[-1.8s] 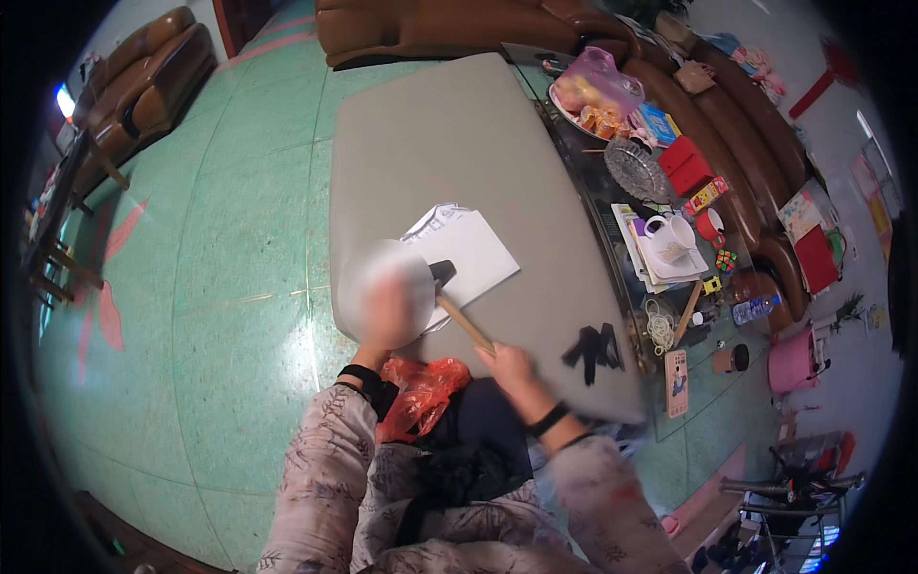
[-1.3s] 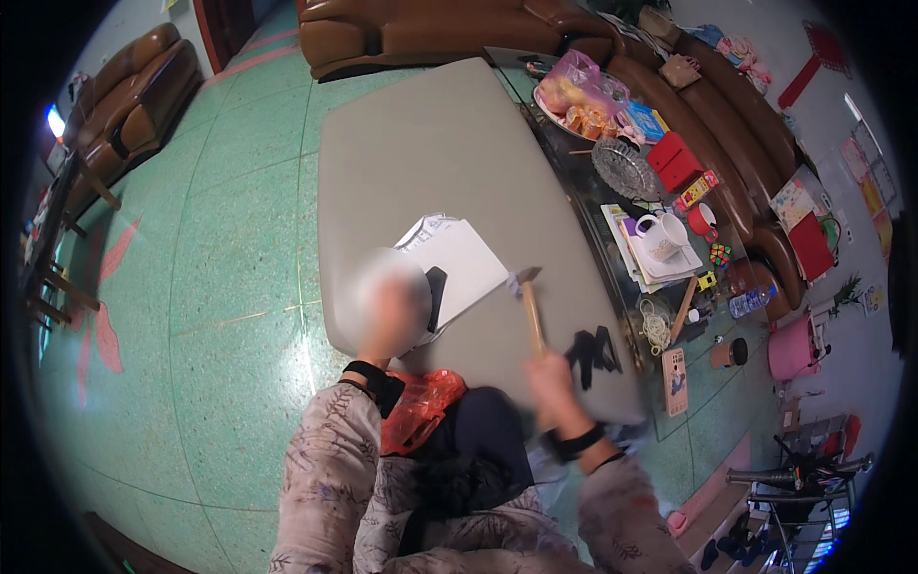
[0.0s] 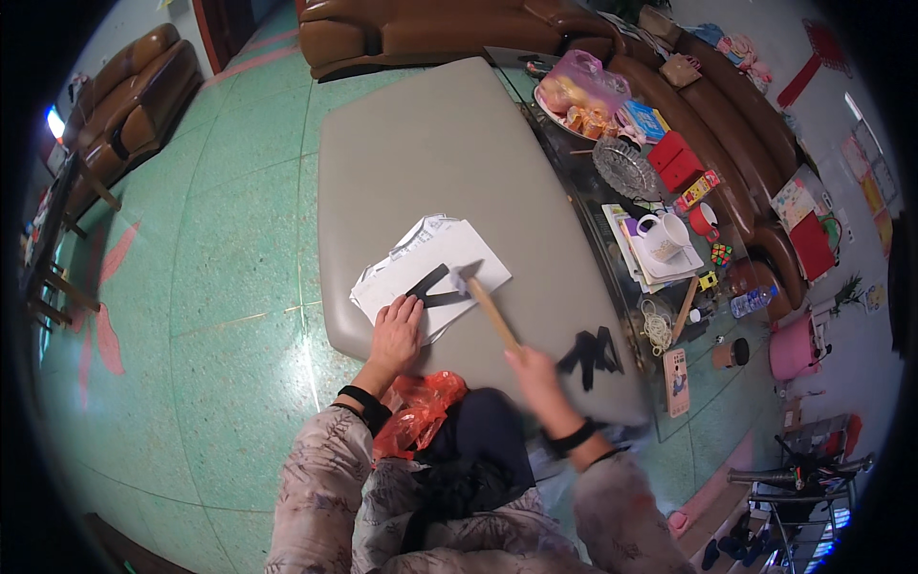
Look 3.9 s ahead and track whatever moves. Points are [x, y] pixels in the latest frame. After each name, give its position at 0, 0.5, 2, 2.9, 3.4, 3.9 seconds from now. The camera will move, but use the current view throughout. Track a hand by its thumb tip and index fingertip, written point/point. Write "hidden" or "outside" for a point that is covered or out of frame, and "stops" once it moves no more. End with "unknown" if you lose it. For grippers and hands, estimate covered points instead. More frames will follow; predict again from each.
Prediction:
wooden-handled hammer: [492, 313] [460, 315] [473, 309] [455, 309] [482, 316] [465, 332]
left hand: [416, 332]/[420, 302] [422, 331]/[426, 302] [422, 316]/[409, 286] [424, 315]/[399, 282] [421, 316]/[404, 284] [409, 316]/[403, 285]
right hand: [507, 352]/[516, 359] [475, 346]/[492, 351] [489, 344]/[501, 354] [473, 340]/[490, 350] [495, 350]/[507, 359] [484, 366]/[498, 373]

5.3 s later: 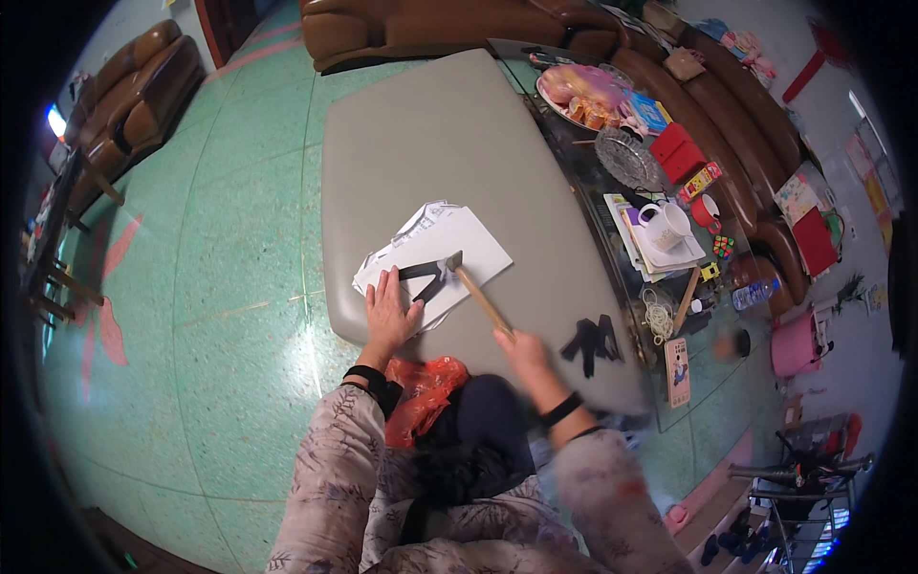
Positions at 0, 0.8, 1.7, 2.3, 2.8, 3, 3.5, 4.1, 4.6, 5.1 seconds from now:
wooden-handled hammer: [480, 298] [474, 298] [472, 292] [469, 312] [519, 306] [528, 317] [528, 328] stops
black V-shaped fabric piece: [429, 277] [427, 278] [427, 280] [433, 268] [439, 278] [511, 321] [549, 364] [599, 340] [594, 348] [594, 348]
thin wooden stick: hidden hidden hidden hidden [558, 383] [554, 395] [541, 430] [567, 349] [479, 425] [492, 434]
left hand: [422, 305]/[394, 269] [423, 302]/[397, 269] [421, 307]/[395, 272] [409, 286]/[403, 264] [407, 303]/[405, 300] [452, 347]/[451, 340] [501, 389]/[500, 391] [368, 365]/[371, 360] [451, 440]/[447, 431] [466, 425]/[464, 414]
right hand: [495, 333]/[509, 343] [488, 330]/[501, 339] [489, 327]/[502, 338] [492, 349]/[506, 357] [524, 345]/[531, 339] [529, 345]/[528, 341] [532, 368]/[526, 381] [572, 346]/[583, 348] [478, 447]/[485, 436] [489, 443]/[498, 438]

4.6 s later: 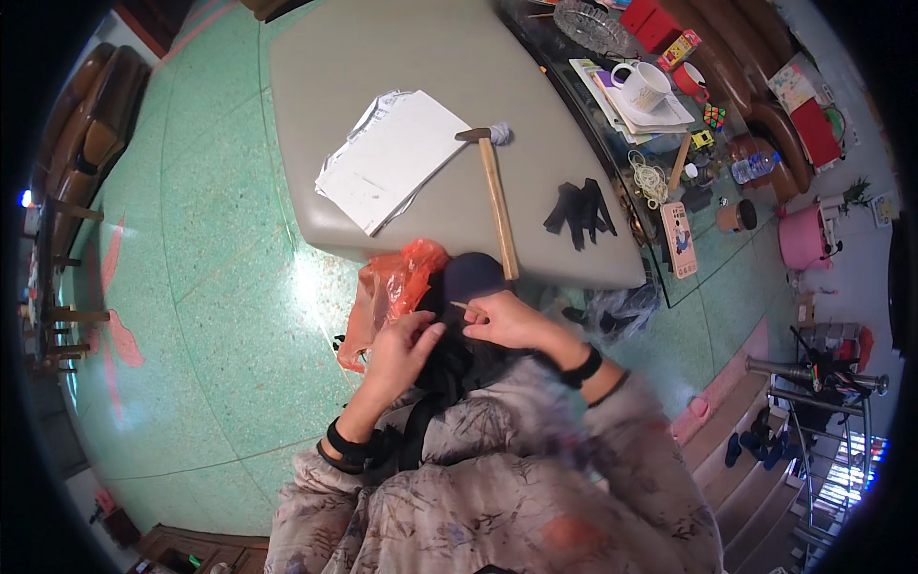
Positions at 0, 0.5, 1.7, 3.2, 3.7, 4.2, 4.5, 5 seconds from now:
black V-shaped fabric piece: [449, 333] [449, 324] [443, 314] [447, 303] [445, 297] [442, 298] [443, 298] [438, 305]
left hand: [432, 327]/[428, 319] [442, 305]/[440, 295] [435, 290]/[441, 284] [449, 289]/[450, 276] [450, 294]/[453, 285] [452, 300]/[444, 301] [456, 304]/[449, 292] [428, 288]/[432, 285]
right hand: [465, 332]/[472, 320] [471, 323]/[481, 317] [479, 322]/[493, 322] [473, 303]/[478, 328] [468, 304]/[484, 313] [455, 302]/[466, 315] [460, 300]/[469, 310] [468, 306]/[477, 314]

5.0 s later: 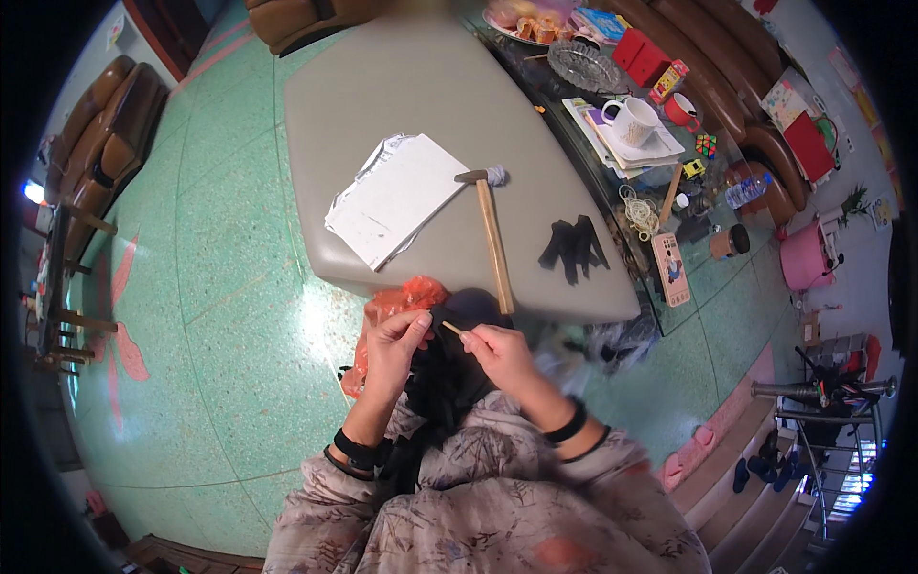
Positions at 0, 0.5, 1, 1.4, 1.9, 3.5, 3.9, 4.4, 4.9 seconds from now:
black V-shaped fabric piece: [436, 334] [437, 329] [439, 339] [464, 359] [457, 360] [472, 376] [466, 377] [468, 374] [466, 393]
thin wooden stick: [458, 331] [453, 331] [468, 344] [491, 314] [472, 354] [507, 359] [493, 359] [506, 339] [514, 344]
left hand: [427, 318]/[431, 316] [424, 315]/[432, 316] [430, 321]/[432, 328] [451, 337]/[448, 341] [442, 332]/[450, 331] [446, 363]/[449, 356] [449, 361]/[450, 352] [460, 364]/[460, 360] [473, 374]/[468, 371]
right hand: [464, 336]/[473, 344] [458, 336]/[469, 344] [478, 344]/[488, 348] [467, 331]/[467, 335] [481, 354]/[481, 344] [493, 365]/[502, 349] [493, 362]/[503, 357] [487, 359]/[492, 358] [495, 369]/[502, 369]

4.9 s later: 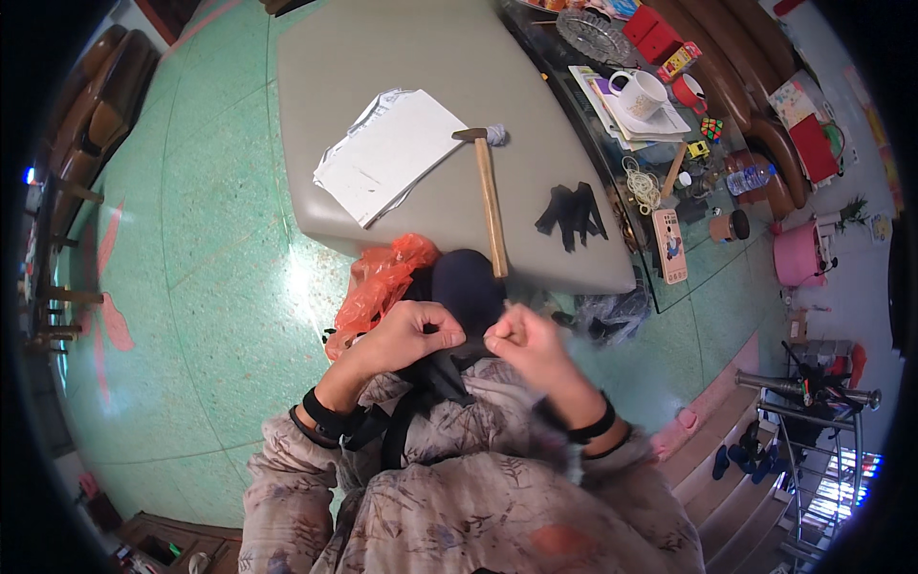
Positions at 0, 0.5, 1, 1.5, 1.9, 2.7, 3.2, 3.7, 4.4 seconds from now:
black V-shaped fabric piece: [456, 359] [475, 315] [472, 317] [470, 329] [476, 331] [479, 337] [472, 341] [466, 343] [459, 349]
thin wooden stick: [508, 309] [521, 315] [509, 296] [525, 291] [488, 314] hidden hidden hidden [493, 336]
left hand: [464, 339]/[459, 336] [465, 304]/[456, 299] [463, 315]/[466, 300] [449, 324]/[457, 314] [459, 327]/[464, 313] [467, 329]/[468, 317] [458, 338]/[456, 325] [452, 344]/[449, 329] [453, 346]/[457, 327]
right hand: [487, 334]/[494, 334] [495, 327]/[501, 330] [478, 304]/[482, 303] [490, 304]/[492, 303] [496, 317]/[494, 312] [486, 326]/[490, 310] [488, 331]/[493, 322] [483, 338]/[491, 327] [485, 347]/[485, 335]

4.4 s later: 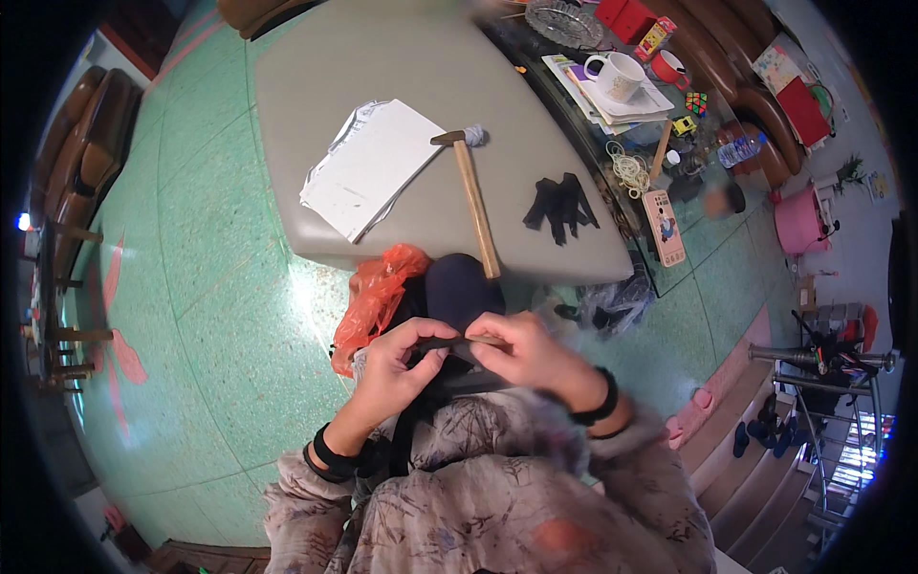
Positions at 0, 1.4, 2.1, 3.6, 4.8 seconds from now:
thin wooden stick: [485, 340] [462, 344] [460, 386] hidden [504, 300]
left hand: [447, 354]/[448, 335] [432, 332]/[429, 327] [434, 350]/[439, 327] [431, 312]/[426, 334] [440, 331]/[436, 325]
right hand: [478, 352]/[477, 340] [456, 357]/[458, 341] [463, 354]/[466, 346] [469, 317]/[456, 300] [467, 326]/[466, 319]

